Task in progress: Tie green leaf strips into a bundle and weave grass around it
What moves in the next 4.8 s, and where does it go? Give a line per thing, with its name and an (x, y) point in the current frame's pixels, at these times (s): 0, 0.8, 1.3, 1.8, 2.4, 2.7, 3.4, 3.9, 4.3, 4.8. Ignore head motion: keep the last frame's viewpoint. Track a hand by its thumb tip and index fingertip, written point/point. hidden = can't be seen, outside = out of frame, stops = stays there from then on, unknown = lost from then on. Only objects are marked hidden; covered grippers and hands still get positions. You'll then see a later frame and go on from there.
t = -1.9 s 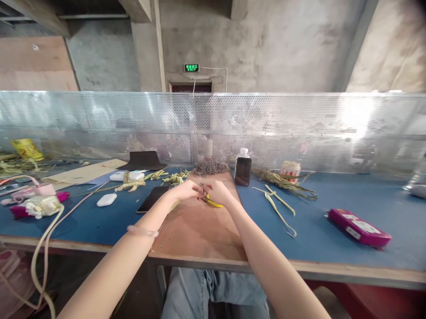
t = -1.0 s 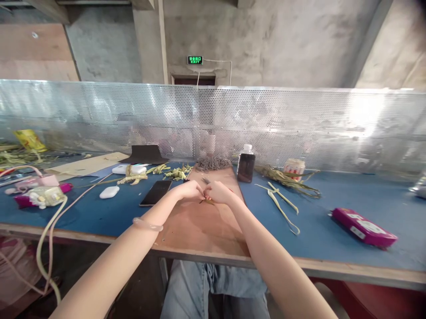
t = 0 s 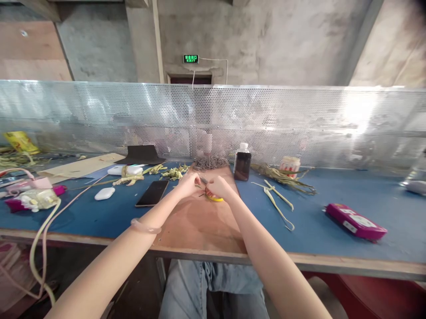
left hand: (202, 191)/(200, 186) (206, 192)/(208, 190) (210, 187)/(209, 189) (209, 184)/(208, 182) (208, 186)/(206, 184) (206, 183)/(204, 175) (205, 177)/(201, 160) (206, 187)/(207, 186) (208, 190)/(208, 189) (209, 190)/(208, 189)
right hand: (208, 187)/(207, 193) (210, 184)/(208, 189) (208, 178)/(209, 185) (210, 179)/(207, 183) (209, 181)/(208, 186) (209, 179)/(207, 183) (210, 175)/(207, 179) (209, 181)/(207, 186) (206, 177)/(207, 187) (206, 186)/(207, 190)

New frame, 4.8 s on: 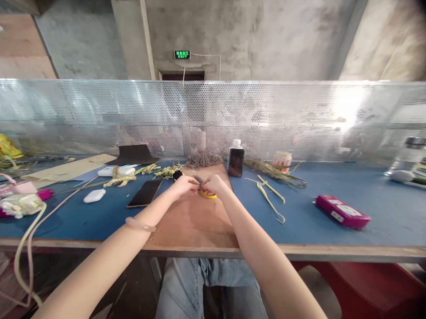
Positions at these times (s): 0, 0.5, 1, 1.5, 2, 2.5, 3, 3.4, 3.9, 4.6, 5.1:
left hand: (202, 188)/(201, 187) (204, 188)/(201, 187) (204, 187)/(201, 187) (199, 180)/(200, 179) (196, 174)/(198, 175) (197, 174)/(198, 175) (198, 173)/(198, 174) (200, 173)/(198, 174) (199, 172)/(198, 173) (199, 172)/(199, 170) (197, 172)/(197, 169)
right hand: (199, 184)/(200, 188) (199, 186)/(200, 188) (198, 185)/(199, 188) (200, 183)/(199, 184) (200, 179)/(198, 179) (201, 180)/(197, 181) (198, 178)/(196, 181) (196, 178)/(195, 180) (196, 178)/(195, 179) (201, 172)/(201, 174) (200, 171)/(200, 173)

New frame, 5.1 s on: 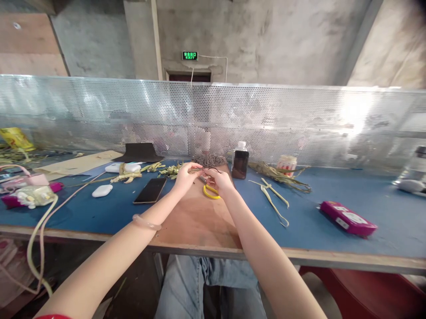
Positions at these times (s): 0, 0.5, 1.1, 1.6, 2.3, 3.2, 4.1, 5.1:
left hand: (203, 171)/(202, 168) (202, 173)/(204, 172) (204, 171)/(205, 171) (206, 170)/(206, 169) (206, 173)/(204, 172) (202, 172)/(200, 172) (204, 175)/(204, 175) (207, 180)/(206, 180)

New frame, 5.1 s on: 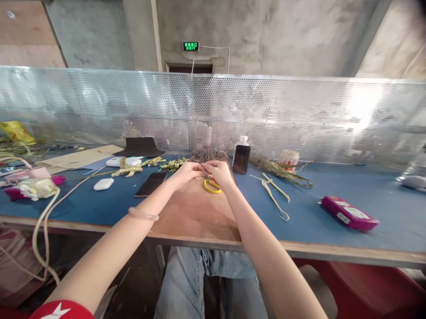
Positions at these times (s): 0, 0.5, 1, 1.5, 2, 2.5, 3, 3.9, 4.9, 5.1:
bundle of green leaf strips: (206, 175) (206, 173) hidden hidden hidden (206, 173) (204, 174) (219, 183) (222, 187) (222, 188)
short piece of black yarn: hidden hidden hidden hidden hidden hidden hidden (220, 185) (226, 192) (226, 191)
left hand: (207, 174)/(206, 174) (206, 170)/(205, 171) (208, 173)/(209, 173) (208, 175)/(208, 173) (208, 173)/(208, 172) (208, 169)/(208, 170) (204, 163)/(203, 170) (219, 178)/(217, 178) (224, 188)/(226, 190) (224, 189)/(226, 190)
right hand: (203, 165)/(203, 167) (208, 160)/(206, 164) (203, 167)/(201, 168) (201, 169)/(201, 169) (201, 167)/(206, 171) (203, 163)/(206, 168) (209, 164)/(206, 168) (219, 179)/(221, 184) (224, 183)/(226, 193) (224, 184)/(227, 193)

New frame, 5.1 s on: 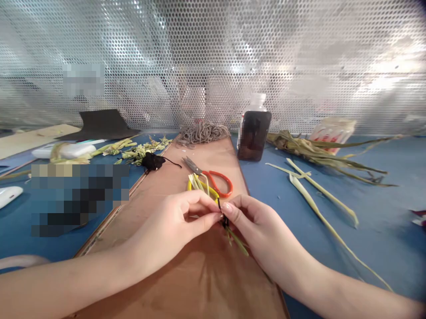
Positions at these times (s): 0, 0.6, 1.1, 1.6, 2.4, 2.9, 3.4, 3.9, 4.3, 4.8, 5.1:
short piece of black yarn: (224, 219) (227, 226) (224, 224) (221, 221) (220, 222) (221, 224) (221, 226) (225, 232) stops
left hand: (221, 215)/(225, 214) (223, 220)/(229, 215) (221, 220)/(228, 217) (218, 221)/(221, 220) (219, 222)/(222, 220) (218, 224)/(218, 221) (218, 225)/(218, 218) (212, 236)/(224, 240) (213, 230)/(219, 238) (212, 228)/(213, 228) (211, 240)/(227, 229)
right hand: (221, 203)/(227, 222) (222, 201)/(227, 221) (220, 203)/(226, 220) (224, 217)/(219, 220) (233, 226)/(229, 235) (230, 227)/(223, 233) (229, 229)/(224, 239) (232, 231)/(227, 241) (232, 230)/(229, 242) (232, 232)/(227, 243) (231, 231)/(226, 241)

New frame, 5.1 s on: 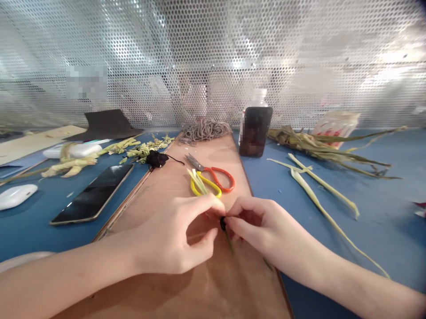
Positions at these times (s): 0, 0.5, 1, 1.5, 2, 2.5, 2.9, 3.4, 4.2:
bundle of green leaf strips: (217, 211) (218, 211) (218, 212) (216, 209) (215, 209) (214, 211) (216, 214) (215, 215) (216, 221)
left hand: (213, 230)/(229, 219) (212, 220)/(213, 220) (225, 234)/(222, 217) (218, 227)/(219, 230) (216, 217)/(223, 217) (215, 217)/(221, 220) (210, 217)/(210, 226) (206, 209)/(212, 216) (202, 199)/(201, 206)
right hand: (232, 222)/(227, 230) (231, 223)/(226, 232) (233, 222)/(228, 231) (229, 223)/(227, 234) (229, 223)/(225, 233) (231, 223)/(220, 229) (236, 229)/(229, 235) (239, 233)/(237, 240) (237, 234)/(235, 246)

